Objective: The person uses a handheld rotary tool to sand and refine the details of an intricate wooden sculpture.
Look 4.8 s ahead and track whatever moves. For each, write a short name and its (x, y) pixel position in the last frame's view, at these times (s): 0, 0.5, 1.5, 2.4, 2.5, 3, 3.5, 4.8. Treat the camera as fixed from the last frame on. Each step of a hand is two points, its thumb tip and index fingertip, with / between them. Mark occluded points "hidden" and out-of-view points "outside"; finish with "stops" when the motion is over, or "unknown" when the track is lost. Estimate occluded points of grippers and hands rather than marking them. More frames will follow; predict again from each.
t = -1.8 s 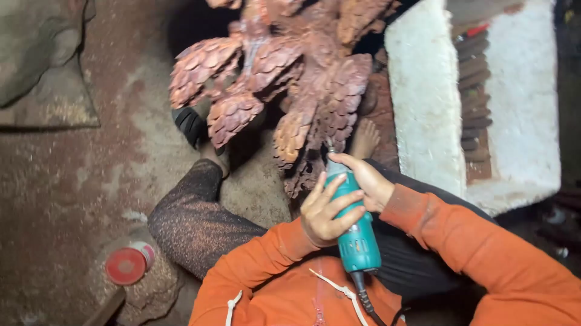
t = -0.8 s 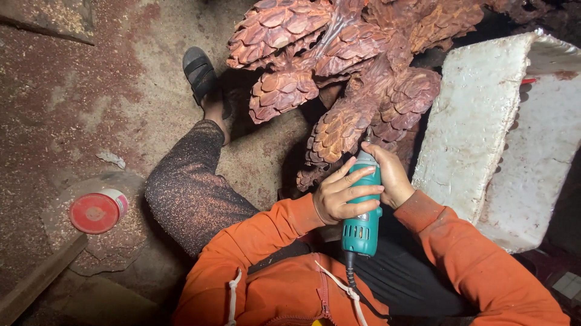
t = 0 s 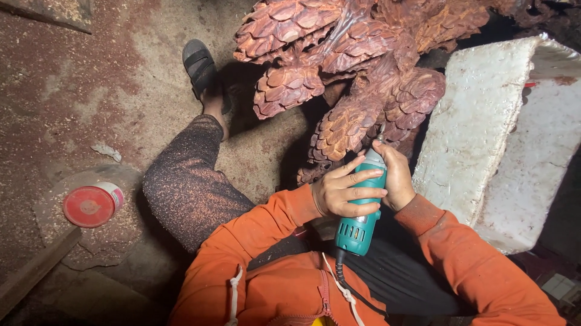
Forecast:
teal corded rotary tool: (363, 199) (366, 199) (373, 196) (378, 198) stops
left hand: (377, 206)/(378, 206) (380, 206)/(381, 205) (389, 201)/(390, 201) (393, 202)/(392, 205) (393, 202)/(392, 205) (392, 202)/(391, 206) (394, 202)/(393, 206) (394, 199)/(396, 199)
right hand: (376, 140)/(369, 152) (379, 139)/(369, 146) (377, 130)/(371, 145) (378, 134)/(372, 148) (377, 134)/(373, 148) (374, 135)/(369, 149) (371, 134)/(369, 150) (366, 133)/(367, 151)

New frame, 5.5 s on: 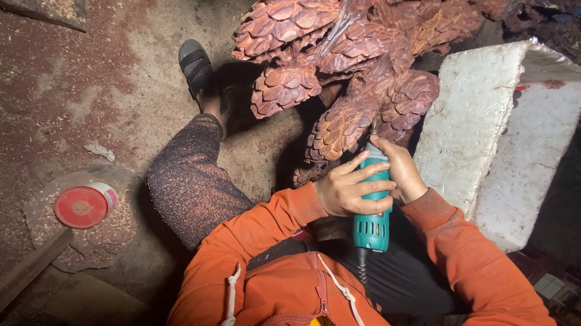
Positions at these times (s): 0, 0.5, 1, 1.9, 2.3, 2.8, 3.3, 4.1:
teal corded rotary tool: (373, 196) (441, 200) (459, 190) (468, 192) (470, 191) (470, 190) (458, 184) (444, 179)
left hand: (390, 197)/(389, 200) (455, 204)/(468, 199) (459, 177)/(476, 168) (470, 178)/(489, 168) (474, 174)/(491, 166) (471, 178)/(492, 166) (466, 173)/(478, 171) (463, 172)/(465, 177)
right hand: (375, 133)/(374, 150) (428, 134)/(414, 136) (442, 151)/(427, 146) (450, 172)/(434, 173) (454, 172)/(436, 175) (457, 168)/(439, 174) (448, 129)/(430, 138) (437, 120)/(424, 136)

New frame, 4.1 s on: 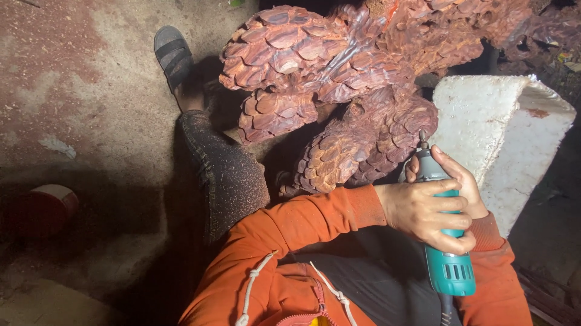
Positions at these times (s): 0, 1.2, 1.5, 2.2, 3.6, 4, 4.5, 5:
teal corded rotary tool: (441, 221) (434, 220) (433, 221) (432, 219) (426, 233) (429, 235) (427, 234) (433, 236)
left hand: (465, 225)/(468, 234) (461, 236)/(460, 235) (459, 237)/(459, 236) (457, 238)/(457, 234) (448, 246)/(449, 243) (447, 248)/(448, 245) (447, 247)/(447, 243) (452, 248)/(453, 242)
right hand: (438, 149)/(423, 166) (431, 151)/(411, 171) (425, 147)/(407, 167) (427, 150)/(407, 169) (410, 159)/(409, 184) (411, 164)/(411, 186) (406, 164)/(402, 184) (405, 168)/(401, 189)

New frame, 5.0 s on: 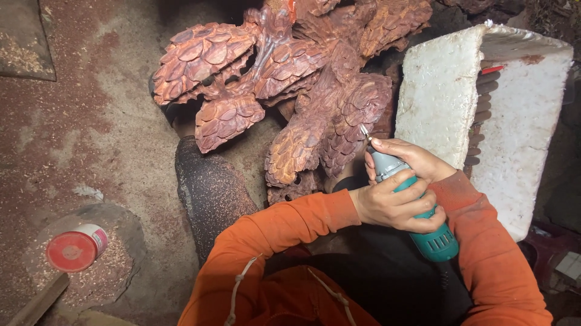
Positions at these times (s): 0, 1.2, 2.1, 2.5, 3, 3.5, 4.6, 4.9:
teal corded rotary tool: (414, 205) (412, 208) (390, 217) (388, 247) (361, 287) (345, 289) (333, 238) (334, 238)
left hand: (436, 213)/(438, 207) (437, 219)/(438, 212) (415, 226)/(416, 226) (407, 254)/(410, 261) (373, 308)/(379, 315) (359, 311)/(366, 315) (341, 253)/(348, 258) (342, 252)/(349, 258)
right hand: (370, 145)/(372, 165) (367, 152)/(368, 172) (353, 154)/(358, 169) (369, 174)/(364, 198) (353, 210)/(347, 217) (329, 215)/(326, 215) (334, 177)/(334, 183) (336, 178)/(334, 184)

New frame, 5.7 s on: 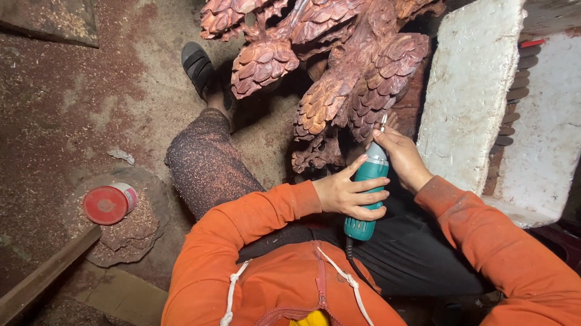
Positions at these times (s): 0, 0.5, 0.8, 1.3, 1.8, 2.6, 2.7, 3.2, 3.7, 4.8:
teal corded rotary tool: (367, 191) (366, 192) (369, 191) (375, 189) (376, 187) (354, 210) (355, 208) (359, 203) (356, 199) (305, 204)
left hand: (376, 202)/(382, 209) (375, 203)/(382, 210) (378, 201)/(387, 207) (384, 197)/(394, 206) (384, 201)/(392, 205) (374, 231)/(377, 226) (375, 228)/(379, 224) (379, 218)/(383, 216) (376, 212)/(379, 212) (313, 220)/(322, 222)
right hand: (372, 130)/(365, 141) (371, 136)/(364, 146) (367, 137)/(358, 146) (376, 130)/(364, 141) (375, 123)/(368, 139) (340, 156)/(338, 168) (336, 153)/(333, 164) (331, 148)/(334, 164) (326, 145)/(334, 161) (299, 144)/(298, 151)

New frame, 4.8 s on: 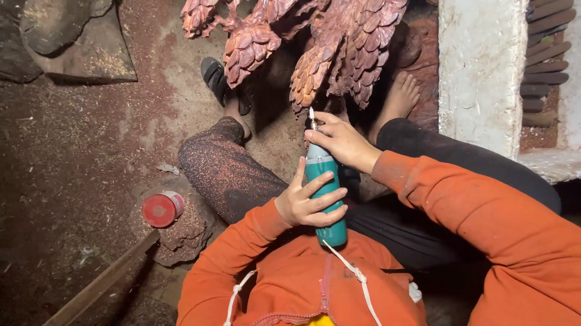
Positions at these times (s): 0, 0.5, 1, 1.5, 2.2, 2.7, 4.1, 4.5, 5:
teal corded rotary tool: (325, 192) (309, 186) (309, 183) (318, 177) (328, 182) (329, 180) (304, 185) (295, 190) (317, 190)
left hand: (334, 206)/(345, 206) (317, 198)/(327, 202) (319, 196)/(328, 199) (330, 192)/(340, 192) (345, 199)/(355, 192) (346, 199)/(355, 191) (318, 204)/(326, 202) (308, 207)/(316, 206) (330, 209)/(336, 209)
right hand: (307, 134)/(311, 141) (303, 128)/(305, 137) (302, 123)/(303, 134) (317, 114)/(309, 119) (313, 122)/(306, 126) (319, 118)/(311, 121) (307, 122)/(301, 126) (300, 127)/(296, 135) (320, 128)/(311, 127)

